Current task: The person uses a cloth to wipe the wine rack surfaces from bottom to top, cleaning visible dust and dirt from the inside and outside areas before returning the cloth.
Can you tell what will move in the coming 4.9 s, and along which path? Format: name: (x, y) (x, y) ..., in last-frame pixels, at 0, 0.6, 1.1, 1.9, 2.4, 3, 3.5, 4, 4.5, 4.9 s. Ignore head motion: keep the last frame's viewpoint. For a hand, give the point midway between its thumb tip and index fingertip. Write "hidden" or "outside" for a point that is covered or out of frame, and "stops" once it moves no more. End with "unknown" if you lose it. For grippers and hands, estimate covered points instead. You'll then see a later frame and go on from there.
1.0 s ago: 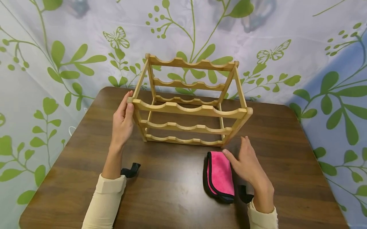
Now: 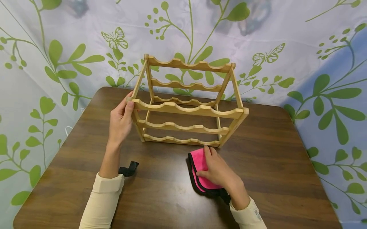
pink cloth with black trim: (203, 172) (201, 168) (197, 164) (191, 162) (171, 148) (147, 101) (147, 101) (148, 102) (153, 101) (159, 101)
right hand: (204, 160) (199, 171) (201, 170) (192, 168) (173, 156) (145, 109) (145, 105) (148, 107) (153, 109) (159, 108)

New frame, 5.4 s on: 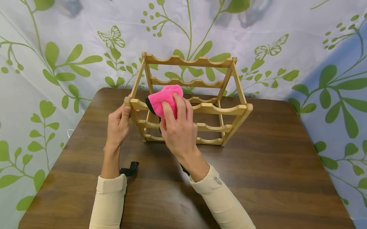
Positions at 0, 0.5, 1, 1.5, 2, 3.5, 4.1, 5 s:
pink cloth with black trim: (165, 102) (172, 104) (170, 108) (170, 108) (172, 109) (183, 109) (193, 111) (204, 114)
right hand: (167, 108) (175, 108) (170, 106) (172, 105) (173, 105) (185, 110) (195, 107) (208, 108)

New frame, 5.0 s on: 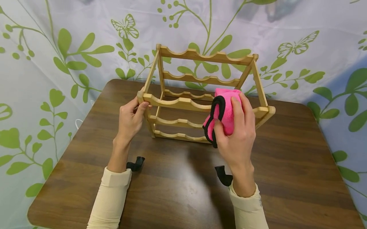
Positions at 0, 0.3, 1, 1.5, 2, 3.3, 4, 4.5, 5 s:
pink cloth with black trim: (224, 114) (229, 117) (242, 116) (200, 119) (156, 119) (189, 121) (204, 123) (212, 125) (229, 128)
right hand: (228, 108) (235, 110) (244, 114) (199, 126) (157, 126) (190, 126) (205, 128) (213, 131) (228, 132)

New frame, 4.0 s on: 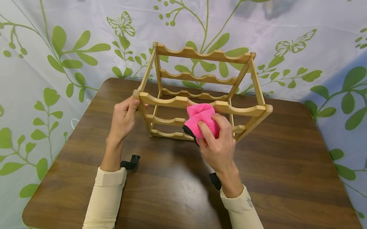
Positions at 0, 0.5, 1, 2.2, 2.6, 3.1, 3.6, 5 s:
pink cloth with black trim: (201, 122) (210, 124) (226, 127) (242, 135) (194, 138) (155, 126) (152, 123) (158, 120)
right hand: (202, 127) (210, 130) (225, 131) (248, 138) (195, 145) (158, 133) (151, 127) (160, 120)

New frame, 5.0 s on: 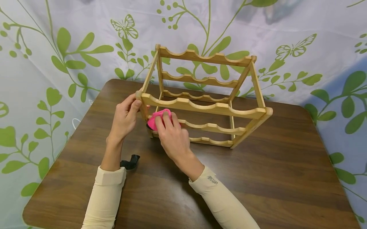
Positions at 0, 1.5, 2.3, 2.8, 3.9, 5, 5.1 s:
pink cloth with black trim: (160, 121) (176, 123) (185, 124) (190, 125) (200, 127) (210, 130) (212, 131)
right hand: (162, 121) (180, 124) (188, 127) (194, 126) (203, 126) (215, 127) (217, 127)

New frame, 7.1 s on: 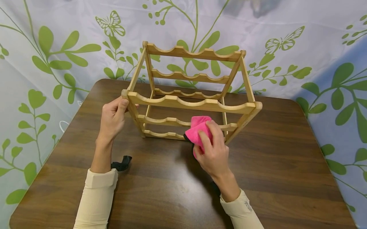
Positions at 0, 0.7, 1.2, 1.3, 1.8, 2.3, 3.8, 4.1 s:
pink cloth with black trim: (199, 131) (141, 132) (147, 129) (150, 128) (157, 128) (165, 129) (187, 128) (189, 128)
right hand: (202, 137) (145, 136) (153, 131) (156, 131) (164, 131) (172, 131) (194, 133) (194, 133)

